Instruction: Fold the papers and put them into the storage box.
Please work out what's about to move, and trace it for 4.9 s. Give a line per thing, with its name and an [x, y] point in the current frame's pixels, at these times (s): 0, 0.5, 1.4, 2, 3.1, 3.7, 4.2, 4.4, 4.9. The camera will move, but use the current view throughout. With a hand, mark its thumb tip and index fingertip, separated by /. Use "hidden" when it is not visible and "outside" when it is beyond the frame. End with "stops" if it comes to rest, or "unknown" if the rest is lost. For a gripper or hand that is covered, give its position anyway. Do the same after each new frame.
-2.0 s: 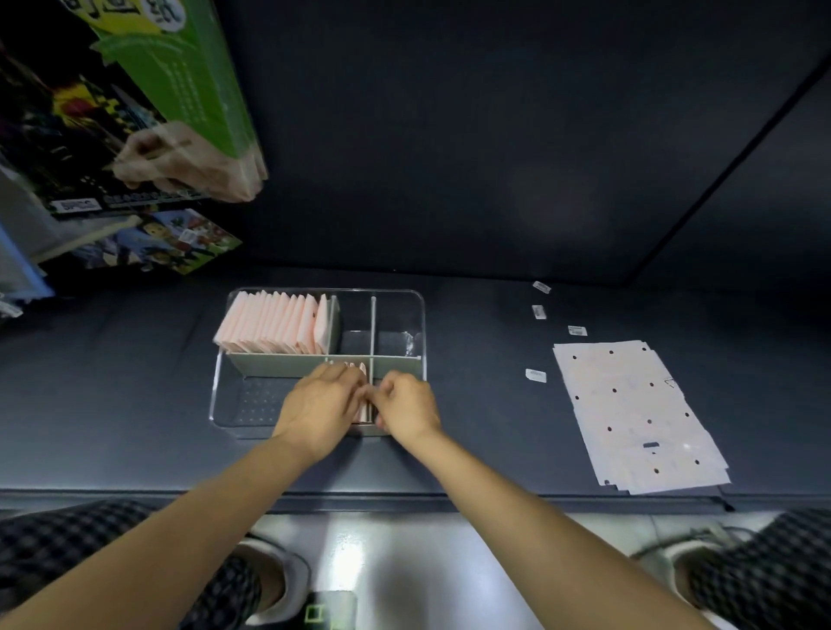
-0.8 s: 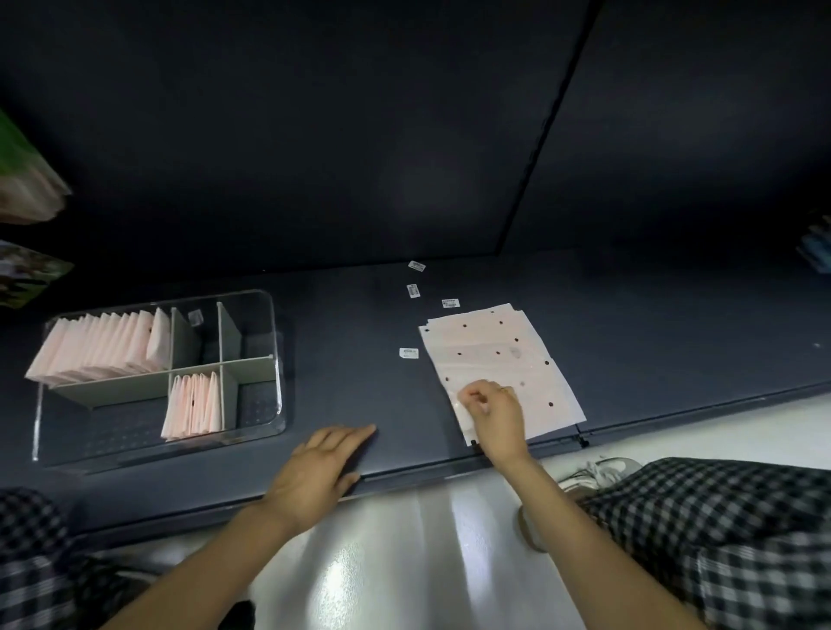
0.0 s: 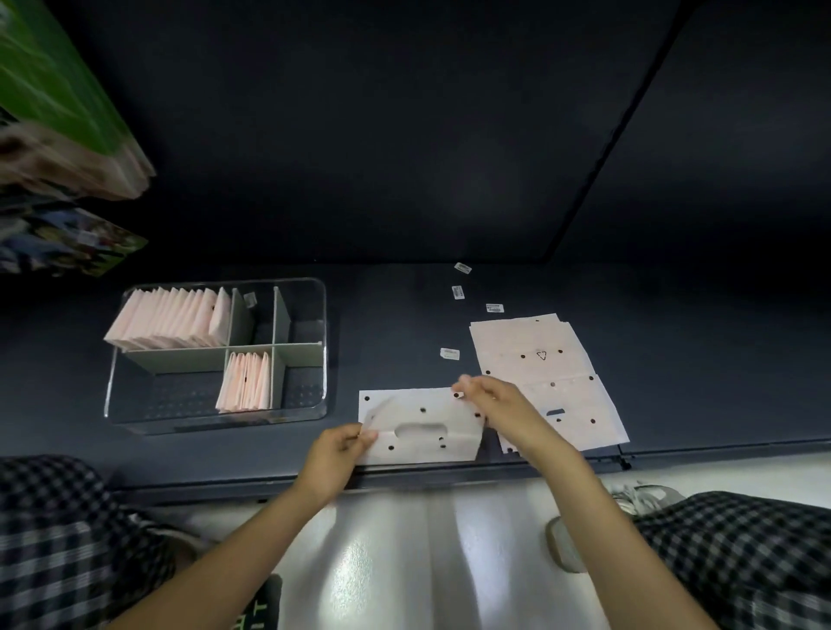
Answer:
pink dotted plastic bag: [421, 425] [411, 421] [406, 423] [408, 419] [409, 395] [409, 399] [393, 428] [391, 421] [393, 417]
left hand: [375, 434]/[384, 446] [393, 452]/[392, 407] [395, 511]/[403, 449] [389, 464]/[388, 429] [428, 461]/[423, 407] [411, 450]/[407, 403] [376, 469]/[389, 456] [380, 448]/[389, 441] [380, 423]/[374, 413]
right hand: [457, 377]/[449, 391] [463, 430]/[469, 408] [430, 489]/[430, 447] [467, 459]/[449, 442] [423, 418]/[411, 388] [480, 448]/[464, 429] [401, 478]/[392, 464] [411, 455]/[404, 443] [412, 424]/[416, 443]

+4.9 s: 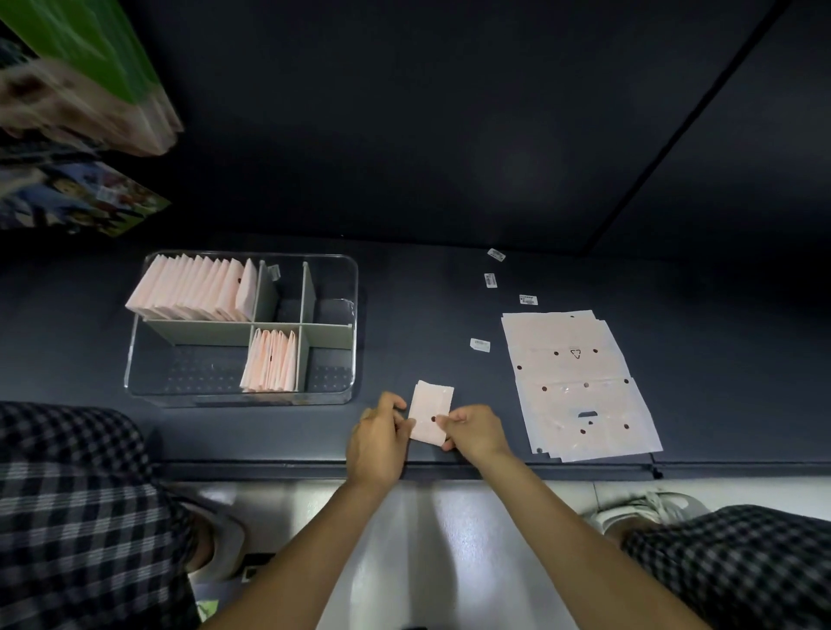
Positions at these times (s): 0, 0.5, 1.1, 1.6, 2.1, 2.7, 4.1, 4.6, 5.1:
pink dotted plastic bag: [430, 412] [428, 412] [424, 420] [429, 432] [433, 440] [333, 353] [318, 362] stops
pink dotted plastic bag: [580, 383] [580, 383] [580, 383] [580, 383] [580, 383] [580, 383] [578, 383] [573, 382] [444, 414]
left hand: [407, 413]/[401, 402] [440, 483]/[424, 417] [445, 512]/[441, 432] [424, 444]/[415, 416] [418, 445]/[424, 439] [287, 375]/[281, 357] [409, 433]/[417, 421] [432, 457]/[438, 427] [430, 451]/[433, 458]
right hand: [440, 416]/[442, 436] [438, 415]/[437, 431] [422, 397]/[412, 386] [442, 411]/[448, 412] [440, 432]/[433, 398] [353, 351]/[352, 362] [544, 441]/[560, 418] [543, 413]/[536, 414] [433, 443]/[443, 443]

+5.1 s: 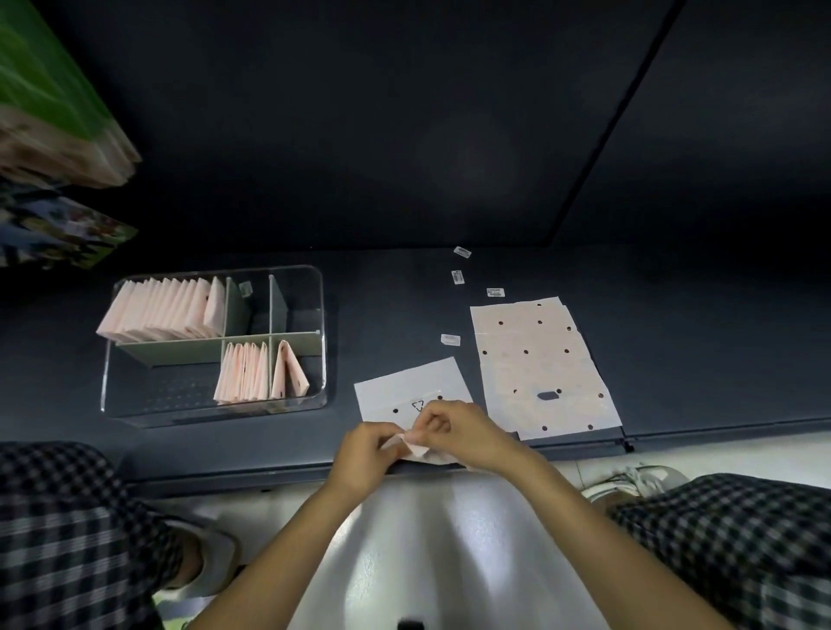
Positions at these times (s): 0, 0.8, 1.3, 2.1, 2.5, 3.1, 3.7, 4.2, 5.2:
pink dotted plastic bag: [415, 408] [401, 403] [396, 405] [397, 410] [398, 407] [401, 400] [398, 397] stops
left hand: [404, 446]/[407, 452] [405, 454]/[397, 411] [420, 495]/[401, 434] [376, 465]/[367, 457] [379, 474]/[371, 443] [355, 416]/[356, 411] [413, 447]/[388, 391] [412, 456]/[401, 399] [412, 428]/[394, 392]
right hand: [402, 436]/[415, 436] [446, 397]/[453, 392] [417, 428]/[414, 399] [428, 441]/[433, 398] [461, 430]/[426, 410] [433, 396]/[441, 396] [432, 377]/[457, 393] [431, 371]/[448, 391] [433, 389]/[425, 386]

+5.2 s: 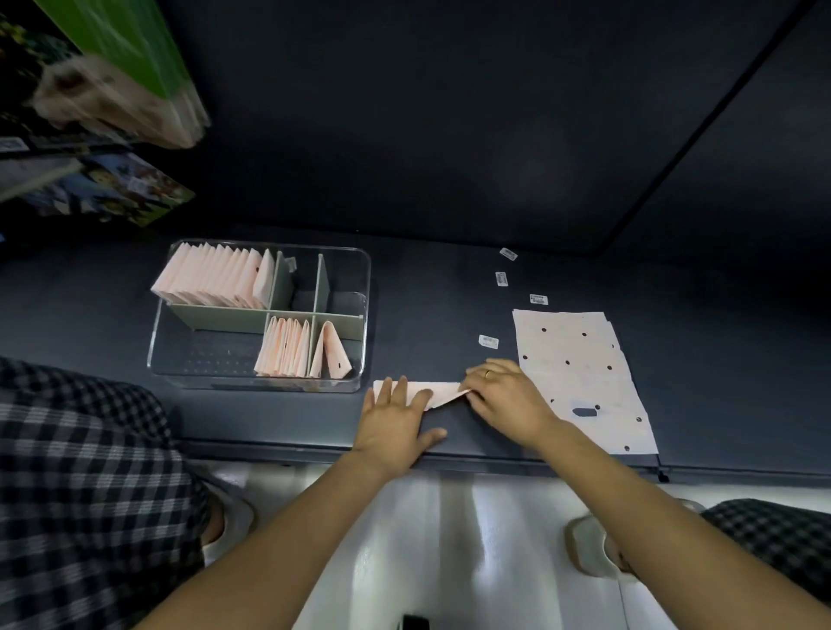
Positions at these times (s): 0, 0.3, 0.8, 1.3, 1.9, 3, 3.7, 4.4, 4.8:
pink dotted plastic bag: [426, 392] [445, 382] [452, 386] [446, 417] [432, 422] [369, 347] [321, 344] [317, 344] [338, 348]
left hand: [443, 426]/[427, 387] [434, 371]/[434, 394] [430, 382]/[433, 381] [409, 369]/[421, 363] [426, 376]/[434, 382] [343, 346]/[337, 354] [315, 370]/[317, 363] [316, 375]/[315, 370] [370, 371]/[369, 369]
right hand: [469, 389]/[460, 385] [476, 341]/[480, 319] [458, 373]/[454, 379] [464, 379]/[454, 385] [439, 376]/[428, 381] [383, 349]/[383, 356] [331, 333]/[330, 362] [338, 336]/[326, 354] [544, 412]/[552, 399]

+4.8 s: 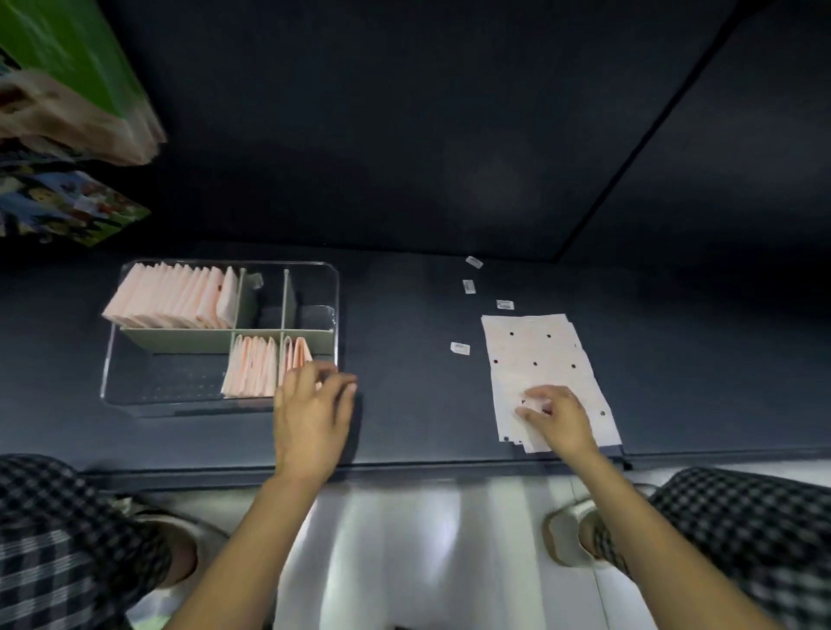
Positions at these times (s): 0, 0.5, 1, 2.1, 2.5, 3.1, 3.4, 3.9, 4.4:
pink dotted plastic bag: [545, 379] [543, 381] [434, 409] [403, 399] [402, 401] [402, 402] [401, 401] [414, 400] [411, 401]
left hand: [345, 385]/[345, 384] [406, 461]/[407, 435] [411, 451]/[425, 411] [379, 436]/[364, 400] [418, 479]/[400, 422] [404, 482]/[393, 425] [384, 456]/[370, 422] [379, 423]/[376, 418] [430, 438]/[417, 391]
right hand: [516, 413]/[523, 400] [534, 414]/[529, 419] [443, 427]/[444, 442] [449, 389]/[456, 409] [448, 387]/[457, 405] [451, 455]/[448, 430] [457, 446]/[452, 432] [460, 402]/[458, 405] [452, 387]/[455, 384]

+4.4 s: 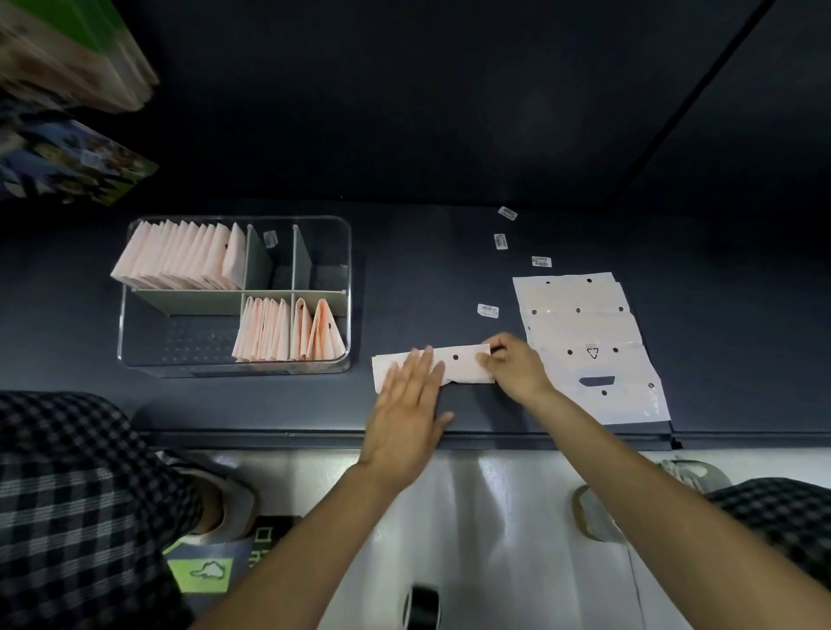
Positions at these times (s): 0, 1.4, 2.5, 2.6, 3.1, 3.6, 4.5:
pink dotted plastic bag: [434, 366] [446, 377] [445, 389] [446, 388] [442, 372] [442, 373] [442, 405]
left hand: [451, 408]/[438, 357] [458, 447]/[452, 381] [420, 441]/[437, 419] [424, 427]/[436, 414] [425, 382]/[410, 383] [464, 455]/[457, 384] [426, 404]/[418, 386]
right hand: [477, 353]/[482, 349] [447, 394]/[443, 358] [464, 436]/[450, 402] [474, 413]/[455, 398] [456, 379]/[458, 384] [463, 355]/[465, 354] [457, 381]/[471, 380]

